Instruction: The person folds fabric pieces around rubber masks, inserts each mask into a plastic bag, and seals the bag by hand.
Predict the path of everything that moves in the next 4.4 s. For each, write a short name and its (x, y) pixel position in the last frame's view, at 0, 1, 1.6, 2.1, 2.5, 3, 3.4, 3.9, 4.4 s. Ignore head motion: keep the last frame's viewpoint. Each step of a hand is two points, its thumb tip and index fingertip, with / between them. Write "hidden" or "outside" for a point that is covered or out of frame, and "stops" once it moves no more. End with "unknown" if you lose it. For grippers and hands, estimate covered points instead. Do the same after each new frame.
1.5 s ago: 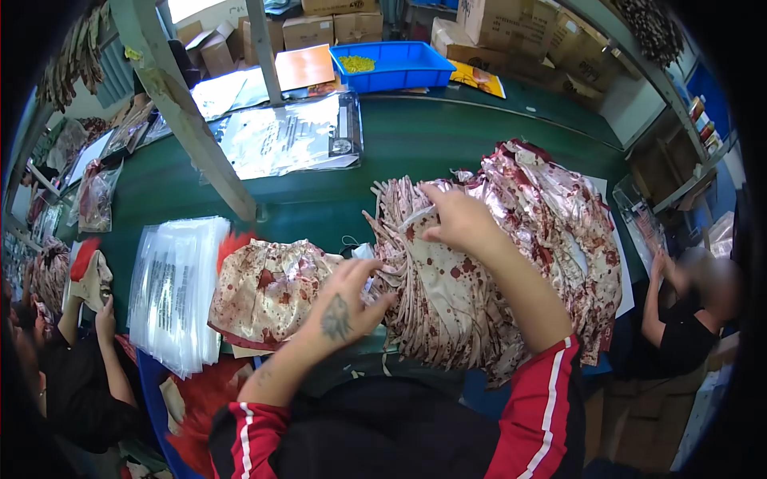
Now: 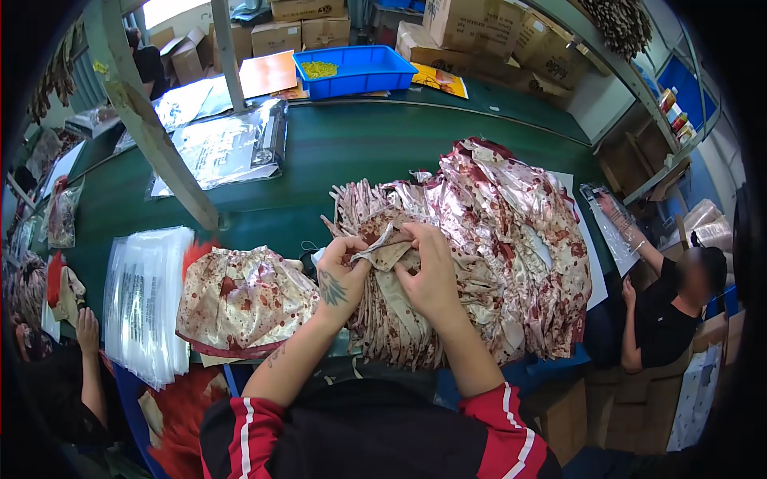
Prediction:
fringed blood-print fabric piece: (393, 275) (388, 277) (391, 284) (422, 280) (324, 290) (226, 301) (228, 321) (235, 267) (223, 264)
left hand: (366, 261)/(365, 249) (372, 268)/(369, 263) (381, 265)/(373, 255) (415, 264)/(407, 215) (374, 329)/(376, 249) (262, 345)/(257, 332) (221, 291)/(223, 274) (241, 279)/(226, 266) (242, 277)/(215, 254)
right hand: (403, 262)/(406, 228) (398, 258)/(401, 255) (407, 264)/(407, 257) (453, 222)/(451, 210) (319, 160)/(310, 134) (262, 210)/(256, 189) (281, 336)/(275, 330) (268, 270)/(264, 253) (239, 277)/(243, 271)

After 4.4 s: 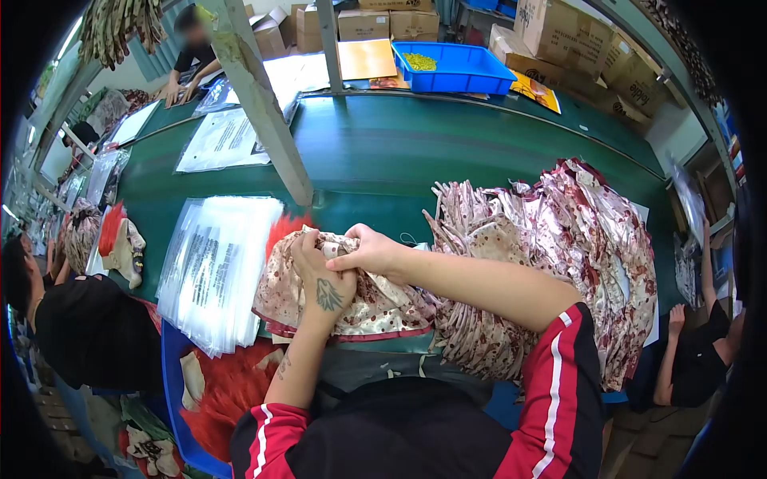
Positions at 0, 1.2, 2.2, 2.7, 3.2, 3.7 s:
blood-print satin fabric with red trim: (348, 293) (360, 296) (320, 289) (357, 282) (357, 278) (354, 285)
fringed blood-print fabric piece: (333, 247) (347, 260) hidden hidden hidden hidden
left hand: (343, 261)/(320, 233) (360, 289)/(349, 258) (280, 292)/(290, 245) (358, 305)/(346, 247) unknown
right hand: (338, 261)/(341, 255) (336, 256)/(333, 233) (363, 292)/(372, 275) (385, 291)/(394, 275) (399, 312)/(375, 283) (399, 390)/(382, 363)

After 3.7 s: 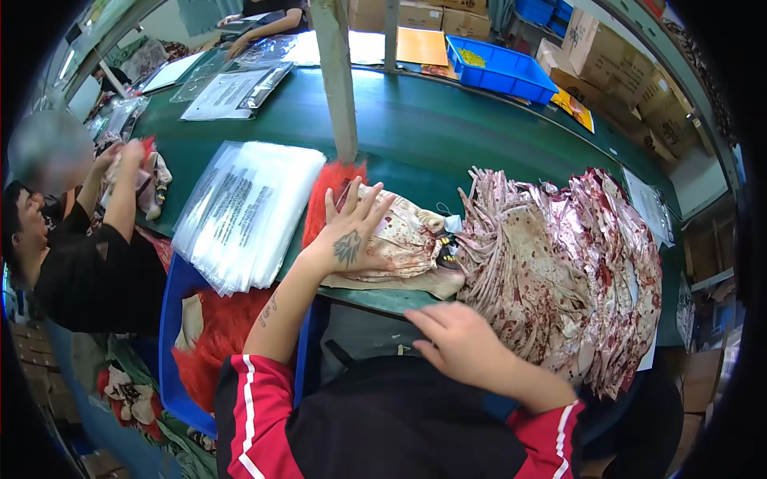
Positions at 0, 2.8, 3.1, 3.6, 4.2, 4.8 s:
clear plastic zip bag: (246, 210) (236, 194) (192, 163) (296, 264) (326, 253) (330, 253)
left hand: (389, 266)/(386, 197) (207, 170)/(210, 173) (177, 118)/(184, 119) (321, 244)/(315, 253) (351, 264)/(345, 272) (345, 255)/(342, 271)

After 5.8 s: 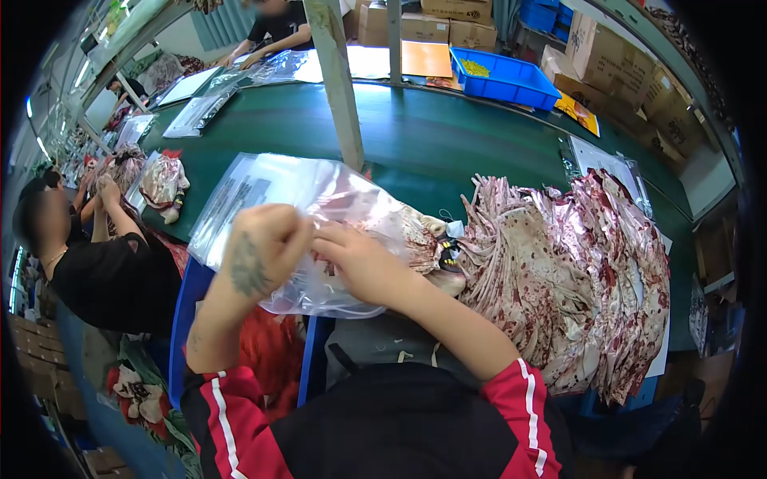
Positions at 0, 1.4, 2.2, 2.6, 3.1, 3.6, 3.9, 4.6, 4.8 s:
rubber clown mask with red hair: (413, 245) (413, 245) (413, 245) (413, 245) (382, 252) (377, 256) (388, 212) (386, 210) (382, 198)
blood-print satin fabric with red trim: (393, 230) (393, 230) (393, 230) (379, 249) (388, 248) (385, 251) (409, 210) (420, 207) (427, 191)
clear plastic zip bag: (330, 239) (313, 242) (254, 226) (266, 244) (295, 227) (282, 227) (272, 228) (268, 237) (268, 235)
left hand: (304, 224)/(287, 241) (395, 298)/(397, 289) (197, 184)/(207, 180) (230, 194)/(255, 183) (268, 177)/(290, 176) (249, 176)/(269, 162) (237, 185)/(258, 168) (249, 191)/(270, 173) (249, 191)/(269, 170)
right hand: (331, 269)/(314, 250) (301, 257)/(295, 243) (278, 277)/(261, 250) (346, 221)/(342, 212) (371, 236)/(381, 214) (366, 229)/(361, 219) (392, 188)/(378, 167) (398, 177)/(387, 168) (411, 156)/(398, 142)

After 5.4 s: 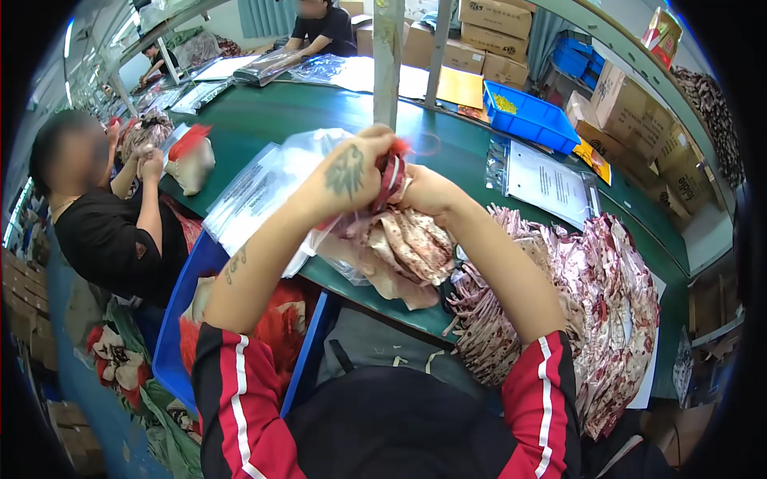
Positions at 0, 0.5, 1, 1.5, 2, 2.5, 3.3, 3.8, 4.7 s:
rubber clown mask with red hair: (386, 234) (376, 211) (374, 211) (362, 228) (364, 243) (376, 247) (379, 246) stops
blood-print satin fabric with red trim: (407, 237) (407, 229) (408, 218) (388, 227) (383, 240) (378, 246) (383, 247) (397, 248) (397, 249)
clear plastic zip bag: (318, 198) (368, 175) (381, 189) (378, 223) (388, 244) (403, 252) (400, 253) stops
left hand: (376, 167)/(399, 149) (396, 252)/(401, 226) (360, 273)/(359, 271) (386, 323)/(382, 328) (440, 334)/(432, 337) (405, 209)/(412, 197) (445, 226)/(446, 205) (451, 208)/(450, 213) (448, 200)/(450, 202)
right hand: (382, 202)/(371, 184) (387, 176)/(380, 157) (398, 159)/(386, 150) (377, 165)/(364, 160) (363, 209)/(362, 195) (379, 239)/(389, 217) (377, 274)/(381, 247) (412, 286)/(405, 271) (451, 206)/(454, 213)

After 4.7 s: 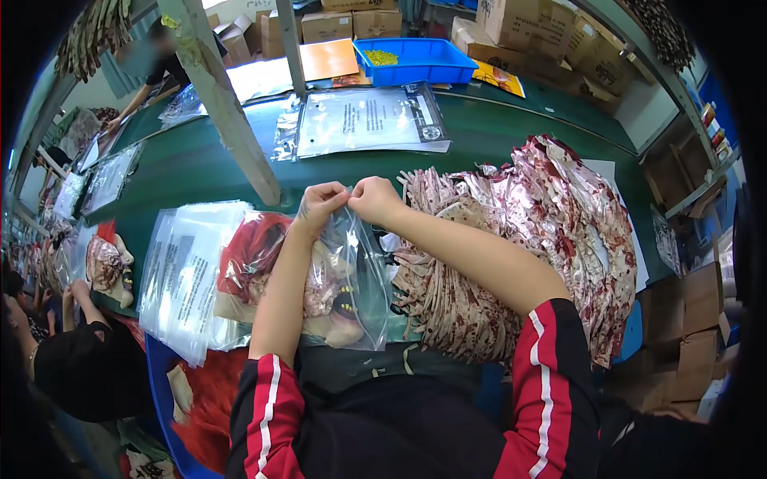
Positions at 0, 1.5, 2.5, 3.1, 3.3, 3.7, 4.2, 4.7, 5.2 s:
rubber clown mask with red hair: (294, 281) (294, 281) (294, 281) (297, 282) (289, 277) (310, 242) (395, 117) (365, 126) (365, 126)
blood-print satin fabric with red trim: (309, 278) (309, 278) (309, 278) (292, 273) (290, 270) (314, 241) (398, 125) (361, 124) (361, 124)
clear plastic zip bag: (314, 275) (319, 268) (315, 271) (313, 274) (302, 271) (315, 236) (397, 119) (379, 128) (379, 128)
left hand: (346, 197)/(349, 198) (336, 186)/(337, 185) (334, 185)/(337, 184) (252, 216)/(232, 205) (238, 255)/(214, 239) (277, 247)/(288, 225) (369, 116)/(374, 104) (354, 225)/(356, 216) (220, 355)/(220, 350)
right hand: (352, 202)/(359, 207) (353, 220)/(357, 228) (383, 335)/(388, 341) (358, 309)/(364, 282) (345, 302)/(346, 272) (367, 256)/(344, 224) (428, 133)/(418, 110) (381, 128)/(372, 105) (452, 18)/(221, 45)

